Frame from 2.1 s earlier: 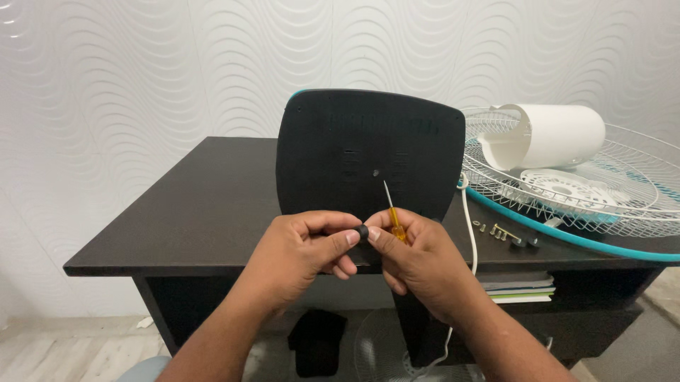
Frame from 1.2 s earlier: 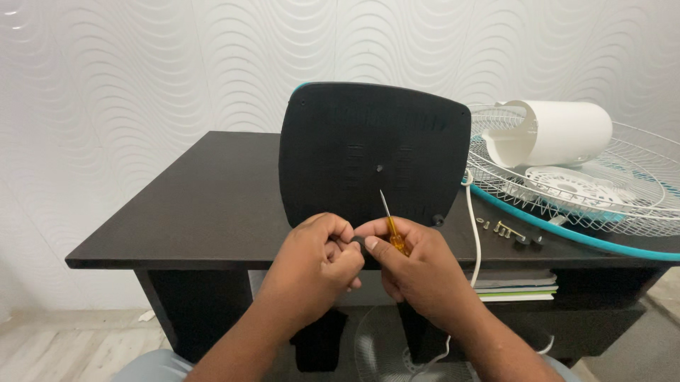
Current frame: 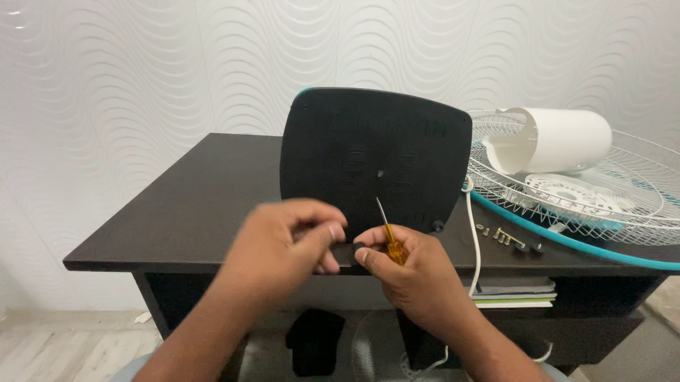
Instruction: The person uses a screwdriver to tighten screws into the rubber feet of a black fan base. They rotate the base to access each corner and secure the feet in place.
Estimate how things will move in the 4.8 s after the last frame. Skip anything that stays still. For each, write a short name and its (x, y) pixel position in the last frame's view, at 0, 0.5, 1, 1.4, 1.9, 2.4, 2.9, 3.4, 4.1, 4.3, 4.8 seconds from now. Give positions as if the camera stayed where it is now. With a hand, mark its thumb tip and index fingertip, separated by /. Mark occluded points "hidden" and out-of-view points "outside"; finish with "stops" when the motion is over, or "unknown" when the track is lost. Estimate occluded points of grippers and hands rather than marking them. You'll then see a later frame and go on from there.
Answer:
black fan base with teal rim: (376, 164) (385, 163) (402, 166) stops
yellow-handled screwdriver: (391, 236) (370, 234) (363, 233) (365, 234) (364, 232) (369, 222) (376, 219) (362, 260) (356, 260) stops
black rubber foot with screw: (358, 248) (344, 245) (334, 238) (336, 238) (333, 236) (327, 230) stops
left hand: (336, 229)/(339, 228) (303, 189)/(306, 191) (332, 183)/(326, 223) (331, 183)/(329, 224) (331, 185)/(334, 220) (334, 202)/(328, 221) (334, 225)/(338, 209) (336, 218)/(338, 212) stops
right hand: (359, 251)/(357, 251) (347, 253)/(346, 248) (338, 246)/(335, 242) (339, 243)/(335, 243) (336, 245)/(334, 239) (333, 234)/(348, 249) (371, 237)/(352, 235) (355, 273)/(357, 255) (359, 281)/(358, 271) (360, 278)/(359, 269) (353, 268)/(353, 258)

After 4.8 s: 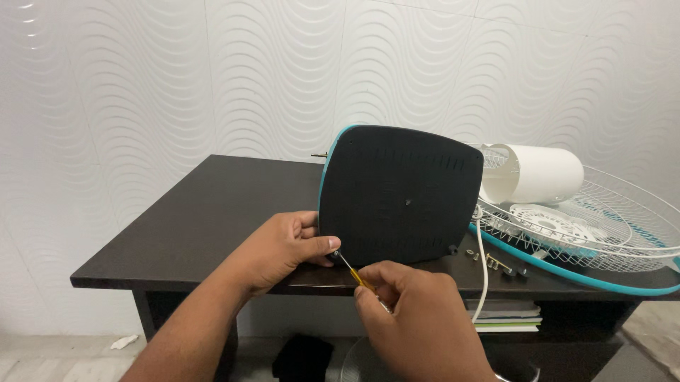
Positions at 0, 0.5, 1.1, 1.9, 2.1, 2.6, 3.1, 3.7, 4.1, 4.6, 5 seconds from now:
yellow-handled screwdriver: (360, 280) (356, 277) (357, 279) (358, 275) (363, 281) (360, 273) (375, 278) (371, 278) (371, 273) (365, 273) (369, 278)
left hand: (341, 242)/(340, 239) (341, 242)/(340, 240) (341, 243)/(341, 239) (329, 259)/(344, 231) stops
right hand: (358, 289)/(357, 280) (358, 292)/(358, 286) (360, 291)/(360, 286) (357, 277)/(364, 271) (369, 298)/(372, 284) (369, 280)/(382, 289) (380, 294)/(391, 287) (374, 292)/(386, 286) (361, 267)/(374, 261) (378, 283)/(395, 302) (380, 300)/(392, 288)

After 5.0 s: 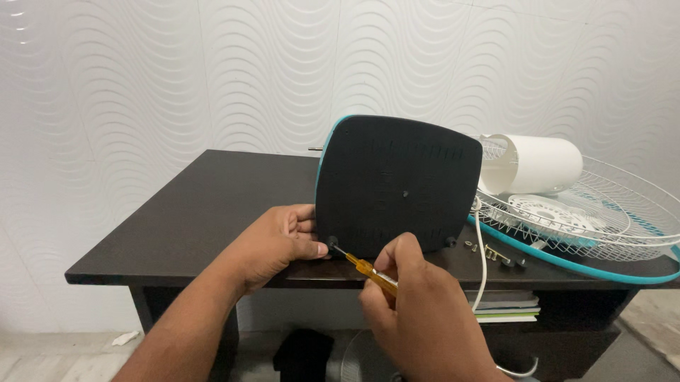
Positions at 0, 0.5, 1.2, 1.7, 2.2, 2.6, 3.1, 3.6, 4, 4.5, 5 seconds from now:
right hand: (378, 292)/(390, 279) (374, 268)/(380, 283) (373, 270)/(384, 266) (366, 271)/(372, 258) (370, 274)/(380, 278) (361, 269)/(373, 265) (362, 272)/(371, 285) (352, 272)/(369, 273) (360, 264)/(374, 287) (365, 280)/(371, 267) (356, 273)/(369, 269)

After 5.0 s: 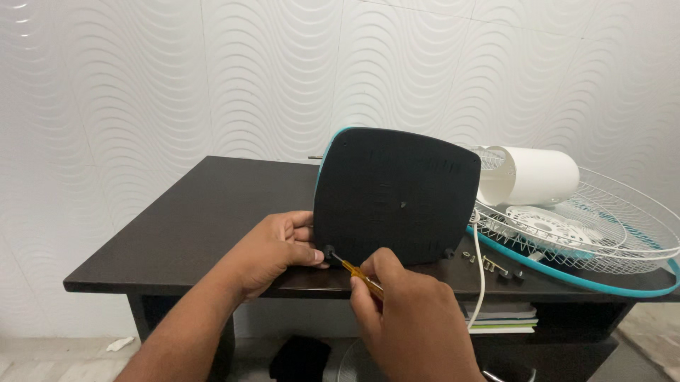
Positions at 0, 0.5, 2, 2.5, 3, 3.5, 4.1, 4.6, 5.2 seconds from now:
black fan base with teal rim: (396, 197) (397, 197) (396, 196) (395, 197) (396, 198) (397, 197) (368, 193) (347, 190) (350, 189)
yellow-handled screwdriver: (359, 276) (360, 279) (361, 275) (341, 266) (343, 270) (352, 279) (445, 277) (532, 278) (508, 268)
left hand: (319, 256)/(331, 224) (321, 256)/(336, 225) (331, 241)/(336, 224) (329, 243)/(332, 225) (330, 243)/(337, 221) (329, 229)/(333, 224) (295, 213)/(301, 205) (282, 210)/(267, 193) (292, 212)/(275, 193)
right hand: (355, 285)/(367, 280) (355, 285)/(367, 282) (349, 267)/(358, 270) (351, 296)/(357, 276) (344, 279)/(336, 280) (350, 285)/(346, 274) (429, 280)/(438, 283) (514, 285)/(527, 273) (507, 283)/(507, 278)

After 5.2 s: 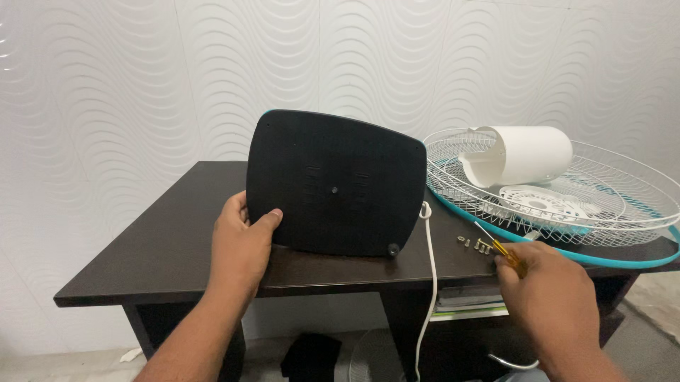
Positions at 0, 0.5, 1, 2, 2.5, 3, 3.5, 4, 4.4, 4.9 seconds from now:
black fan base with teal rim: (335, 183) (334, 183) (334, 183) (330, 183) (320, 185) stops
yellow-handled screwdriver: (503, 249) (501, 246) (542, 236) (504, 181) (478, 145) (460, 140) (450, 142) (450, 139) (428, 137) (437, 144)
black rubber foot with screw: hidden hidden (494, 238) (455, 184) (430, 158) (413, 152) (411, 154) (408, 150) stops
left hand: (277, 211)/(259, 193) (278, 211)/(261, 195) (277, 208)/(247, 192) (404, 171)/(387, 134) (403, 173)/(371, 151) (405, 170)/(372, 150) (406, 171)/(373, 151) (407, 171)/(374, 153) (407, 171)/(374, 151) (395, 169)/(372, 146)
right hand: (502, 264)/(502, 260) (497, 261)/(504, 255) (501, 234)/(490, 230) (469, 174)/(448, 179) (436, 162)/(433, 157) (418, 155)/(420, 154) (415, 160)/(417, 162) (413, 157)/(423, 144) (414, 153)/(396, 148) (408, 153)/(400, 150)

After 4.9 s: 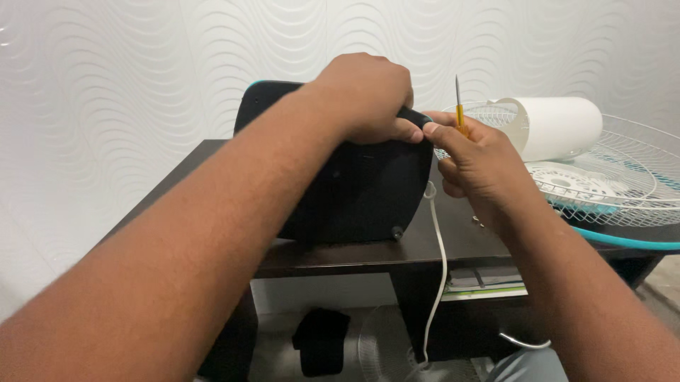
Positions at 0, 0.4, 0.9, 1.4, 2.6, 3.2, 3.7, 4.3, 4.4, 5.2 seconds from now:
yellow-handled screwdriver: (460, 114) (479, 123) (466, 140) (461, 144) (460, 144) (454, 133) (468, 127) (467, 131) (467, 133) (453, 129)
left hand: (413, 142)/(387, 117) (422, 127)/(406, 110) (422, 122)/(408, 109) (420, 124)/(408, 114) (419, 128)/(405, 116) (415, 131)/(400, 114) stops
right hand: (429, 123)/(418, 121) (437, 138)/(455, 126) (473, 157)/(483, 142) (458, 147)/(467, 140) (454, 147)/(466, 144) (459, 127)/(475, 132) (463, 122)/(483, 114) (468, 138)/(495, 149) (477, 135)/(497, 154) (467, 117)/(480, 147)

